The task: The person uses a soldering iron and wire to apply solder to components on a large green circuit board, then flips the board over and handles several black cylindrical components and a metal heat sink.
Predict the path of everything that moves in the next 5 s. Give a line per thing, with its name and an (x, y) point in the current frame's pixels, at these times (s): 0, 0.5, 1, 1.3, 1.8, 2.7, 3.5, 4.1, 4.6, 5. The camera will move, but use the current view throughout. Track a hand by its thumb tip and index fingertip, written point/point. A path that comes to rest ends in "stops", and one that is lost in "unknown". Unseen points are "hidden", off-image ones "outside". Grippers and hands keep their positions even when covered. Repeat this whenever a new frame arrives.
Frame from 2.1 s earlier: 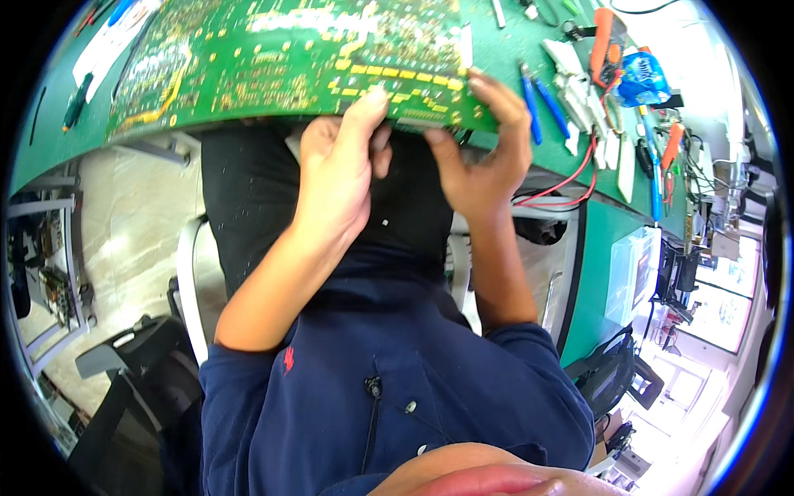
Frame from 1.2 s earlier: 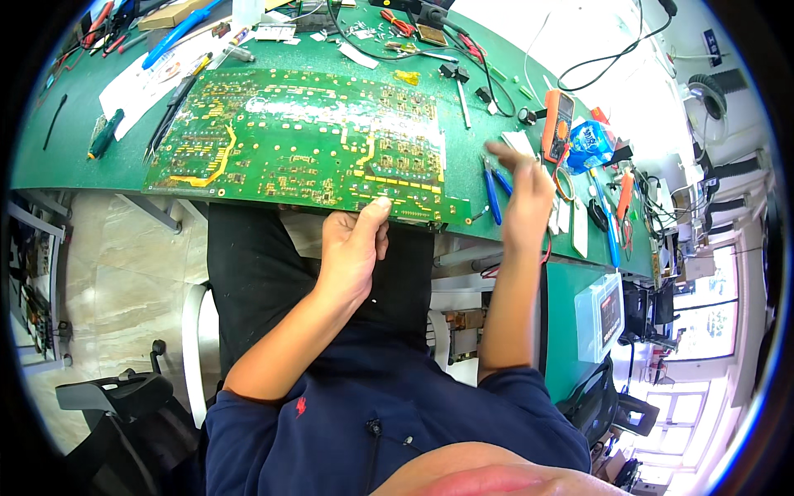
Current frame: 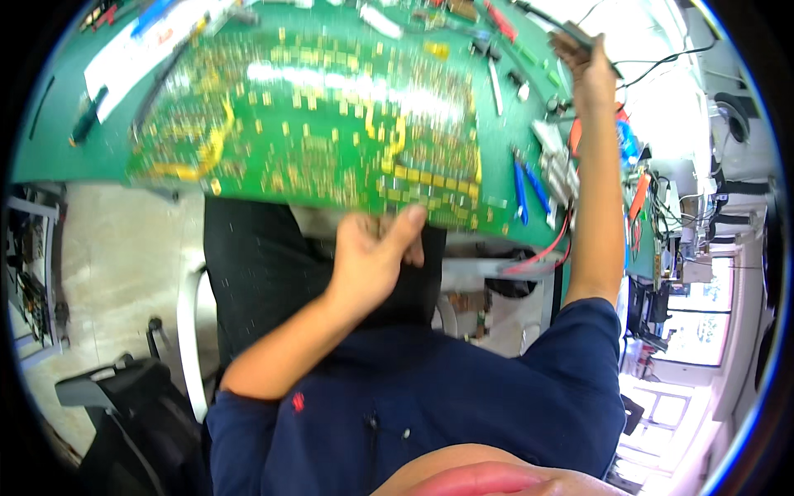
large green circuit board: (310, 124) (337, 142) (343, 153) (341, 158) (341, 164) (340, 168) stops
black-handled soldering iron: (573, 33) (578, 96) (534, 148) (532, 145) stops
left hand: (420, 206)/(416, 248) (418, 200)/(420, 231) (412, 202)/(426, 228) (414, 199)/(426, 224) (414, 199)/(425, 227) (414, 198)/(428, 223) (418, 196)/(413, 233) (413, 195)/(426, 225) (414, 197)/(423, 209) (409, 192)/(423, 219)
right hand: (605, 38)/(570, 28) (640, 127)/(612, 104) (618, 138)/(583, 128) (612, 135)/(579, 125) (610, 129)/(581, 122) (616, 132)/(582, 124) (620, 135)/(583, 124) stops

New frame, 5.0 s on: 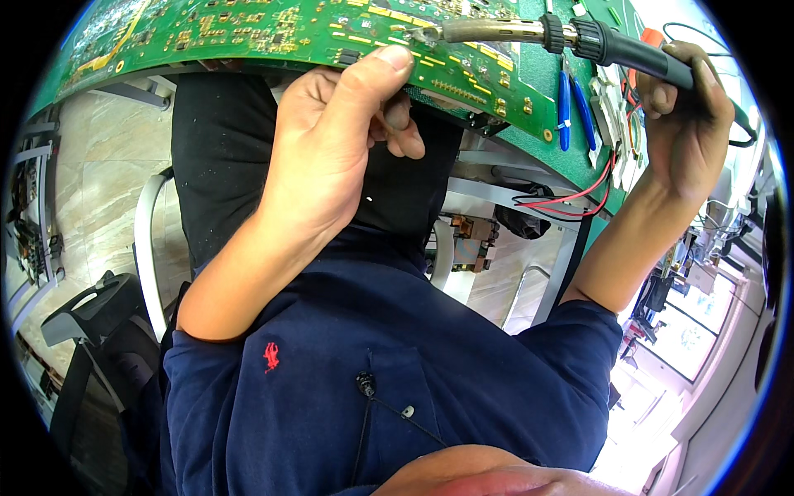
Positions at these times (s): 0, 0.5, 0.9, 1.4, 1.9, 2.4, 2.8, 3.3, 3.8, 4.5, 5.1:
left hand: (389, 44)/(412, 92) (386, 44)/(406, 95) (388, 43)/(406, 93) (387, 45)/(407, 93) (385, 44)/(404, 90) (387, 44)/(404, 92) (386, 44)/(401, 96) (387, 43)/(401, 92) (386, 44)/(397, 100) unknown

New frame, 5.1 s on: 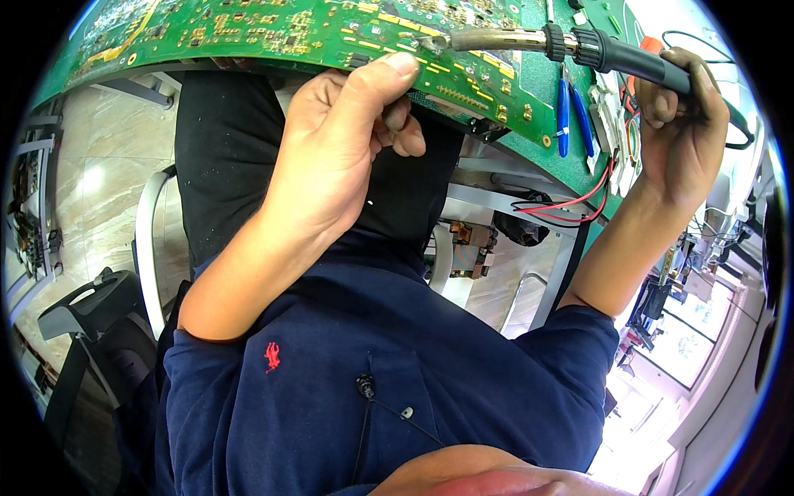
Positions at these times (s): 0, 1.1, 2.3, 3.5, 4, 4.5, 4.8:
black-handled soldering iron: (594, 50) (598, 45) (604, 45) (593, 41) (582, 36) (582, 38) (594, 36)
left hand: (396, 50)/(404, 104) (396, 51)/(405, 101) (399, 55)/(424, 93) stops
right hand: (704, 81)/(661, 44) (701, 74)/(658, 40) (705, 75)/(663, 43) (690, 61)/(651, 39) (676, 49)/(640, 39) (663, 38)/(645, 54) (664, 40)/(646, 49)

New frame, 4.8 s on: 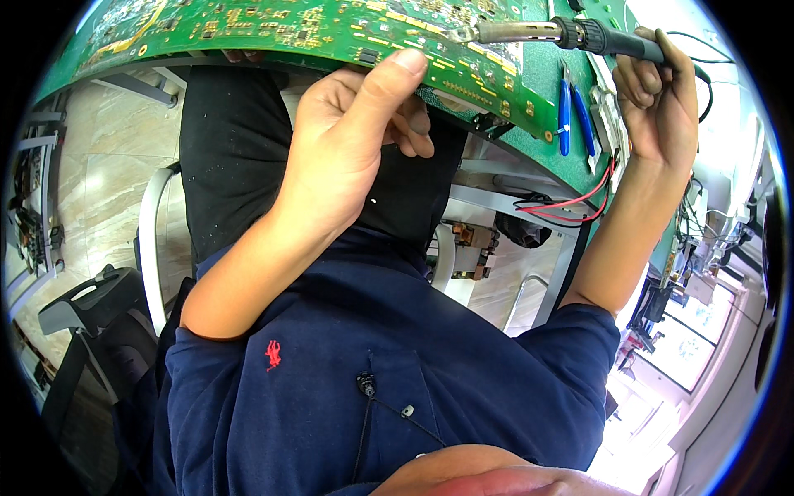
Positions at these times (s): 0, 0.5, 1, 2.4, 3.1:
large green circuit board: (301, 11) (314, 1) outside (311, 6) (311, 7)
black-handled soldering iron: (593, 36) (589, 39) (591, 48) (607, 54) (607, 49)
left hand: (405, 52)/(432, 93) (396, 49)/(425, 120) (397, 48)/(426, 124) (383, 49)/(432, 91) (386, 49)/(426, 101)
right hand: (662, 39)/(644, 48) (670, 43)/(642, 39) (673, 46)/(646, 45) (692, 68)/(654, 39) (685, 62)/(653, 44)

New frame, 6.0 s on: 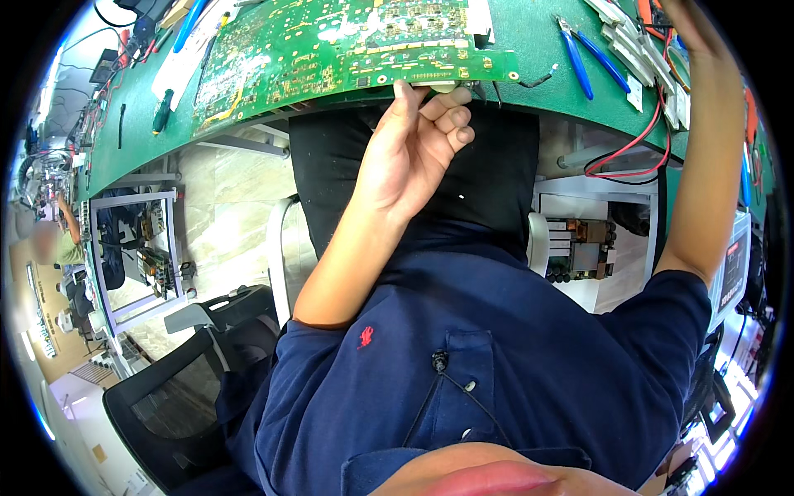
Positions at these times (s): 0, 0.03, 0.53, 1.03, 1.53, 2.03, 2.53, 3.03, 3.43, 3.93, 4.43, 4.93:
large green circuit board: (329, 27) (329, 27) (332, 36) (333, 36) (331, 49) (331, 49) (331, 49) (331, 49) (331, 49) (342, 29) outside outside
left hand: (385, 78)/(443, 73) (383, 77)/(442, 71) (359, 92)/(386, 83) (361, 96)/(391, 86) (405, 136)/(415, 130) (394, 143)/(392, 133) (391, 144)/(394, 134) (410, 148)/(411, 143) (322, 133)/(299, 109) (316, 98)/(304, 67) (300, 40)/(290, 24) outside

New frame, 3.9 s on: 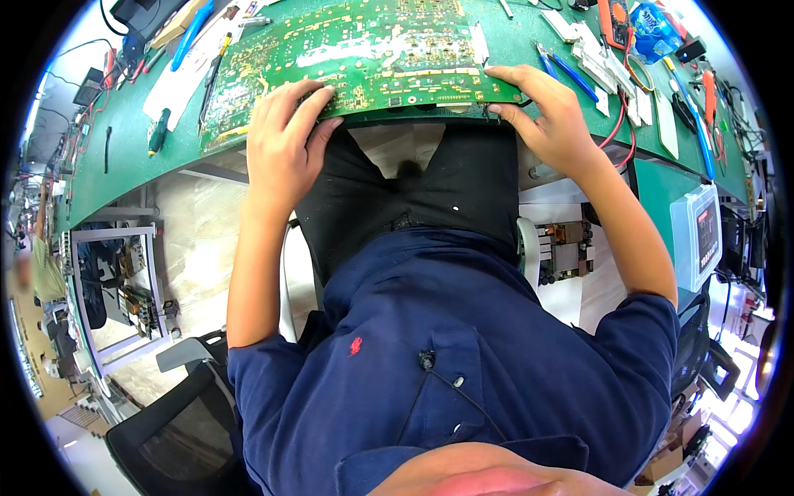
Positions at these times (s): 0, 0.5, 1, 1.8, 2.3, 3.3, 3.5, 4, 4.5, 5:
large green circuit board: (347, 56) (360, 23) outside outside outside outside outside outside stops
silver-white metal heat sink: (479, 43) (479, 43) (479, 43) (468, 52) (509, 23) (507, 21) (513, 25) (508, 14) (526, 16) (525, 13)
left hand: (334, 118)/(328, 87) (330, 61)/(321, 45) outside outside outside outside outside outside stops
right hand: (492, 109)/(490, 72) (507, 53)/(495, 33) outside (463, 85)/(462, 29) (489, 41)/outside (486, 40)/(511, 2) (489, 39)/(520, 7) (485, 28)/(518, 1) (563, 5)/(500, 9) (559, 4)/(502, 0)

